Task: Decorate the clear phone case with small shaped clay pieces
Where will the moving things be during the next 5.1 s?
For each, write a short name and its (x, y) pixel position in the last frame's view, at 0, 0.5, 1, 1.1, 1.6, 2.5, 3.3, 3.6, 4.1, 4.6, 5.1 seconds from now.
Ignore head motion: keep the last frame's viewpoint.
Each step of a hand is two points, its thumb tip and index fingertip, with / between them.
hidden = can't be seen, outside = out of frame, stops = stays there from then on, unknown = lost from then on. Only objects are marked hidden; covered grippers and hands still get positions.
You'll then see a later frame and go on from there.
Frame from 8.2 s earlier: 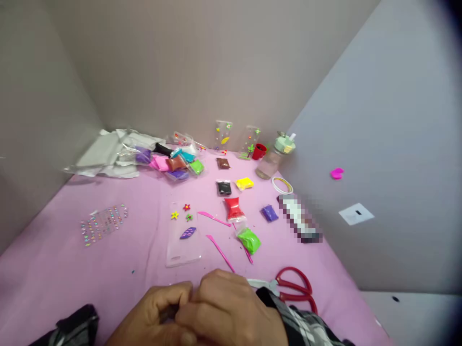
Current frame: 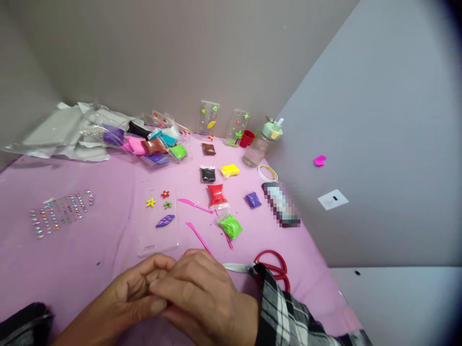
left hand: (163, 297)/(179, 272) (166, 291)/(179, 274) (164, 302)/(180, 274) (164, 296)/(179, 272) (166, 298)/(177, 279) (162, 287)/(173, 280) (167, 288)/(173, 274) (163, 291)/(180, 271) (165, 289)/(180, 272) (164, 292)/(178, 275) (162, 298)/(178, 274)
right hand: (161, 308)/(150, 289) (164, 303)/(157, 284) (164, 305)/(155, 286) (168, 300)/(153, 289) (174, 298)/(149, 291) (292, 207)/(292, 192) (152, 312)/(140, 300) (156, 304)/(147, 284) (166, 305)/(152, 281) (168, 303)/(154, 281) (165, 313)/(154, 282)

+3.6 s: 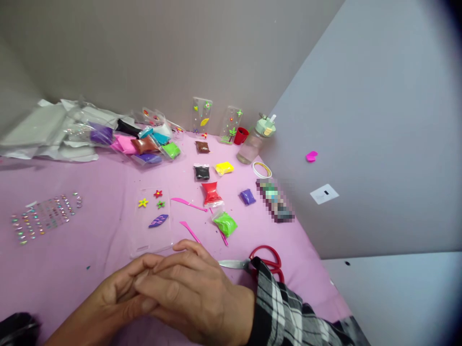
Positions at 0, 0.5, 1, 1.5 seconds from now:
right hand: (147, 305)/(136, 286) (156, 306)/(142, 282) (159, 303)/(143, 282) (155, 314)/(143, 283)

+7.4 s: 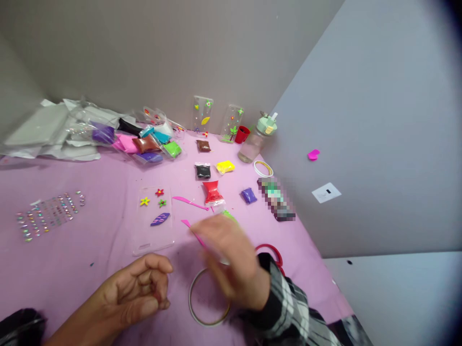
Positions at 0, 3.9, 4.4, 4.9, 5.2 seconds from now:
left hand: (156, 298)/(167, 273) (150, 281)/(163, 266) unknown
right hand: (210, 249)/(194, 234) (141, 300)/(123, 274) (143, 295)/(123, 270) (135, 309)/(121, 269) (137, 306)/(123, 262)

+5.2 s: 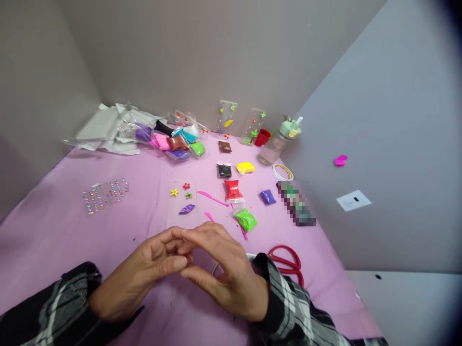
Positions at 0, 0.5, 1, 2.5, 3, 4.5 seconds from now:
left hand: (191, 255)/(201, 243) (192, 258)/(200, 243) (191, 257)/(199, 245) (191, 262)/(198, 252) (192, 262)/(201, 245) (189, 257)/(198, 240)

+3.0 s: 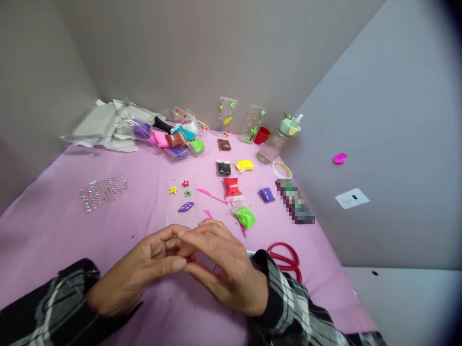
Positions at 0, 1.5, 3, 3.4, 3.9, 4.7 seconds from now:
left hand: (191, 259)/(200, 242) (188, 254)/(197, 237) (188, 252)/(194, 238) (188, 248)/(192, 236) (189, 251)/(193, 238) (163, 214)/(168, 212)
right hand: (184, 267)/(175, 234) (185, 264)/(177, 232) (187, 262)/(175, 233) (187, 261)/(175, 233) (181, 268)/(173, 234) (217, 180)/(209, 185)

